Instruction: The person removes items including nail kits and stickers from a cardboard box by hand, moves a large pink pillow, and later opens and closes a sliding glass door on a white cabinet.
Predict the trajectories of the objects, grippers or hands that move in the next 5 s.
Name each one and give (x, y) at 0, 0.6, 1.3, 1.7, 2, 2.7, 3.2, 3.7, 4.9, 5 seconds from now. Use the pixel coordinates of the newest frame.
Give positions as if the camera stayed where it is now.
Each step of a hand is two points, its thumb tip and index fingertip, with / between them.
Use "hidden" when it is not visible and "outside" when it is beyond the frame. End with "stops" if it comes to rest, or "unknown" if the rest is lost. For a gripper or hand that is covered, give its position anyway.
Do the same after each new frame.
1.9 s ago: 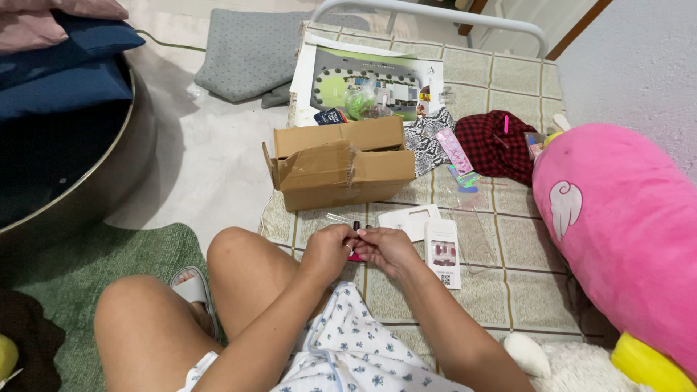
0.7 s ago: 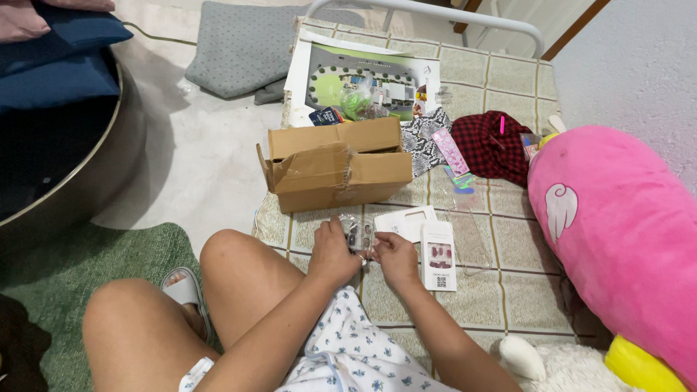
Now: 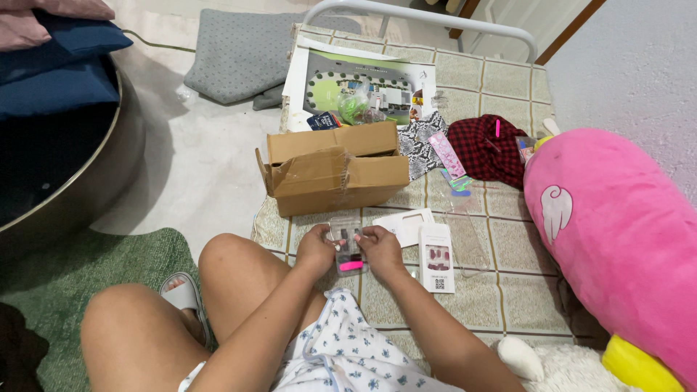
clear tray of dark press-on nails: (347, 246) (364, 266) (432, 247) (406, 248) (406, 249) (424, 242) (409, 244) (383, 228) (364, 251) (368, 244)
white windowed nail kit sleeve: (402, 226) (402, 226) (377, 247) (353, 243) (356, 241) (365, 277) (349, 249) (348, 257) stops
left hand: (335, 244)/(327, 223) (344, 245)/(345, 240) (357, 271)/(360, 232) (333, 264)/(331, 229) (341, 266)/(335, 235) (340, 277)/(362, 234) (343, 275)/(346, 216) (347, 276)/(341, 235) (348, 279)/(342, 231) (352, 277)/(340, 225)
right hand: (354, 235)/(361, 230) (365, 258)/(358, 253) (439, 240)/(434, 238) (409, 256)/(414, 235) (416, 250)/(416, 233) (433, 244)/(430, 229) (420, 245)/(414, 230) (390, 227)/(379, 213) (354, 250)/(347, 229) (354, 220)/(349, 209)

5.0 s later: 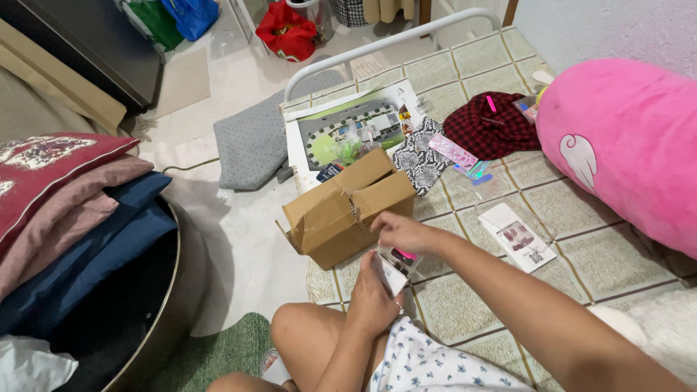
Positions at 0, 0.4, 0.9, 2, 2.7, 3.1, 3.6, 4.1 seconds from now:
white windowed nail kit sleeve: (391, 277) (393, 265) (415, 148) (368, 191) (355, 211) (356, 211) hidden hidden
white nail kit box with maroon nails: (516, 236) (516, 236) (516, 236) (516, 236) (516, 236) (516, 236) (516, 236) (500, 232)
left hand: (400, 293)/(369, 249) (406, 288)/(374, 242) (339, 245)/(339, 238) (367, 261)/(348, 239) (368, 260)/(346, 234) (379, 264)/(341, 238) (372, 265)/(333, 236) (368, 237)/(344, 220)
right hand: (382, 240)/(375, 232) (381, 263)/(379, 237) (438, 146)/(434, 136) (394, 185)/(380, 175) (383, 207)/(369, 199) (383, 204)/(388, 198) (373, 205)/(367, 201) (493, 254)/(526, 226)

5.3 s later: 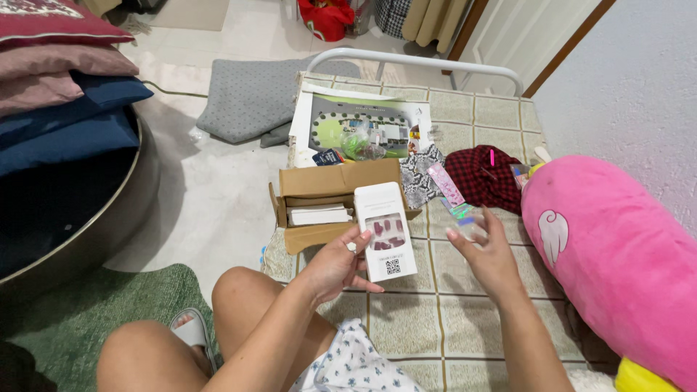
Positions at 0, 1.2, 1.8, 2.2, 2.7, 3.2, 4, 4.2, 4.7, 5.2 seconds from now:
white nail kit box with maroon nails: (384, 231) (379, 218) (381, 205) stops
brown cardboard box: (341, 207) (343, 211) (339, 206) (345, 207) (340, 209) (340, 208) (325, 200) stops
large pink plush pillow: (615, 259) (615, 259) (630, 274) (614, 148) (478, 73) stops
peach-pink sticker sheet: hidden hidden hidden hidden hidden (520, 180) (499, 178) (495, 211) (487, 252) (487, 252)
clear packet with pink nail file: hidden hidden hidden hidden hidden hidden hidden hidden (484, 209) (479, 225)
left hand: (369, 231)/(384, 230) (379, 273)/(373, 230) (374, 249)/(389, 206) (375, 238)/(391, 223) (364, 245)/(385, 222) (365, 244)/(386, 221) (457, 210)/(457, 175) (482, 199)/(468, 172) (438, 229)/(432, 210) (447, 245)/(429, 213)
right hand: (447, 235)/(486, 207) (389, 221)/(384, 202) (588, 249)/(647, 240) (624, 127)/(633, 124) (486, 85)/(502, 54) (538, 169)/(541, 171) (505, 190)/(508, 190) (497, 208)/(499, 206) (499, 215)/(515, 207) (483, 225)/(486, 226)

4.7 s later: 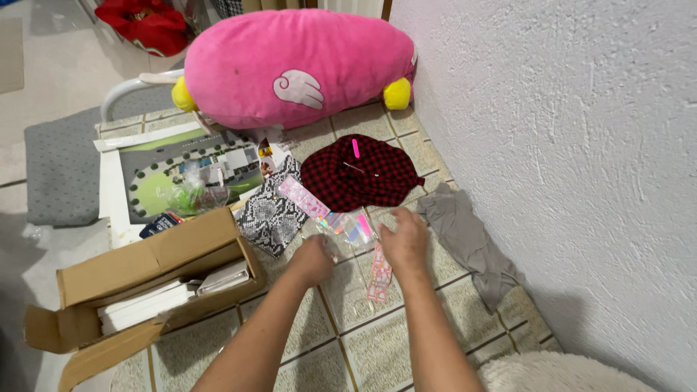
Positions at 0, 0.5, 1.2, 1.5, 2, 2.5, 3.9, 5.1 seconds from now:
clear packet with blue nail file: (353, 234) (353, 234) (333, 245) (292, 256) (305, 256) (318, 267) (286, 244) (234, 211)
clear packet with pink nail file: (364, 224) (373, 234) (346, 244) (305, 256) (313, 255) (323, 270) (297, 245) (247, 227)
clear packet with holographic strips: (333, 222) (333, 222) (333, 222) (328, 231) (352, 227) (332, 258) (296, 234) (242, 197)
left hand: (329, 257)/(319, 234) (336, 280)/(309, 245) (324, 256)/(303, 247) (299, 255)/(296, 250) (301, 248)/(307, 245) (318, 257)/(319, 244) (283, 237)/(277, 231) (240, 200)/(245, 196)
right hand: (380, 226)/(395, 211) (377, 232)/(382, 231) (350, 237)/(355, 234) (322, 244)/(340, 219) (371, 227)/(367, 226) (349, 228)/(343, 234) (358, 156)/(370, 148) (252, 228)/(230, 214)

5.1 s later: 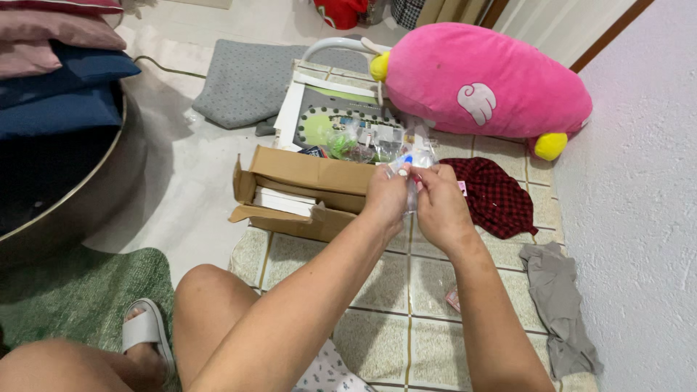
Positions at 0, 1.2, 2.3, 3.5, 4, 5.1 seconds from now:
lilac-pink sticker sheet: (461, 188) (461, 188) (461, 188) (461, 188) (419, 195) (332, 172)
peach-pink sticker sheet: (453, 297) (453, 297) (453, 297) (478, 291) (425, 198) (358, 179)
clear packet with blue nail file: (408, 169) hidden (350, 214) hidden hidden hidden
clear packet with pink nail file: (411, 185) hidden (354, 216) hidden hidden hidden
clear packet with holographic strips: (417, 161) hidden (356, 215) hidden hidden hidden
left hand: (407, 163)/(408, 163) (341, 213)/(353, 215) (340, 217)/(342, 213) (357, 217)/(358, 206) (361, 199)/(357, 197) (333, 174)/(336, 177)
right hand: (422, 187)/(408, 170) (349, 249)/(352, 248) (364, 215)/(359, 211) (468, 289)/(484, 296) (423, 208)/(429, 202) (366, 169)/(354, 173)

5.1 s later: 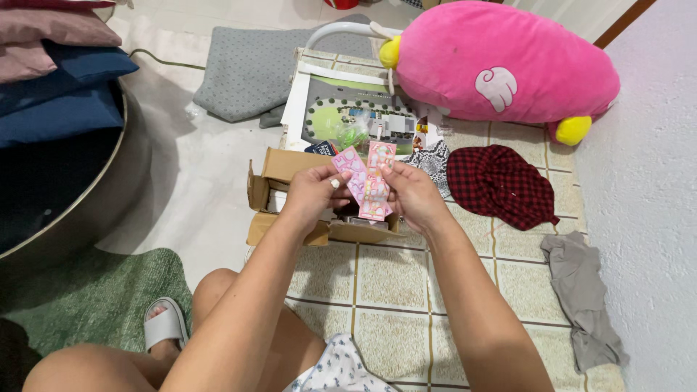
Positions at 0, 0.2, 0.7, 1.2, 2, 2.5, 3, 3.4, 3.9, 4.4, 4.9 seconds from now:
lilac-pink sticker sheet: (352, 174) (349, 177) (349, 175) (351, 171) (370, 202) (370, 218) stops
peach-pink sticker sheet: (378, 181) (382, 179) (397, 173) (363, 174) (375, 200) (372, 217) stops
clear plastic wrapper: (453, 287) (453, 287) (453, 287) (453, 287) (453, 287) (453, 287) (453, 287) (453, 287) (455, 291) (485, 269) (539, 295)
left hand: (349, 174)/(352, 176) (340, 161)/(345, 163) (338, 156)/(344, 157) (365, 170)/(369, 168) (361, 231)/(342, 200) (352, 206)/(353, 198) (328, 290)/(324, 275) (340, 279)/(333, 281) (375, 279)/(380, 275) (373, 291)/(383, 286) (388, 311)/(393, 311)
right hand: (384, 167)/(371, 172) (394, 168)/(380, 172) (411, 162)/(394, 166) (374, 169)/(371, 193) (411, 193)/(405, 183) (435, 215)/(436, 220) (342, 290)/(354, 277) (404, 275)/(419, 268) (414, 282)/(454, 280) (499, 270)/(497, 270) (525, 297)/(539, 296)

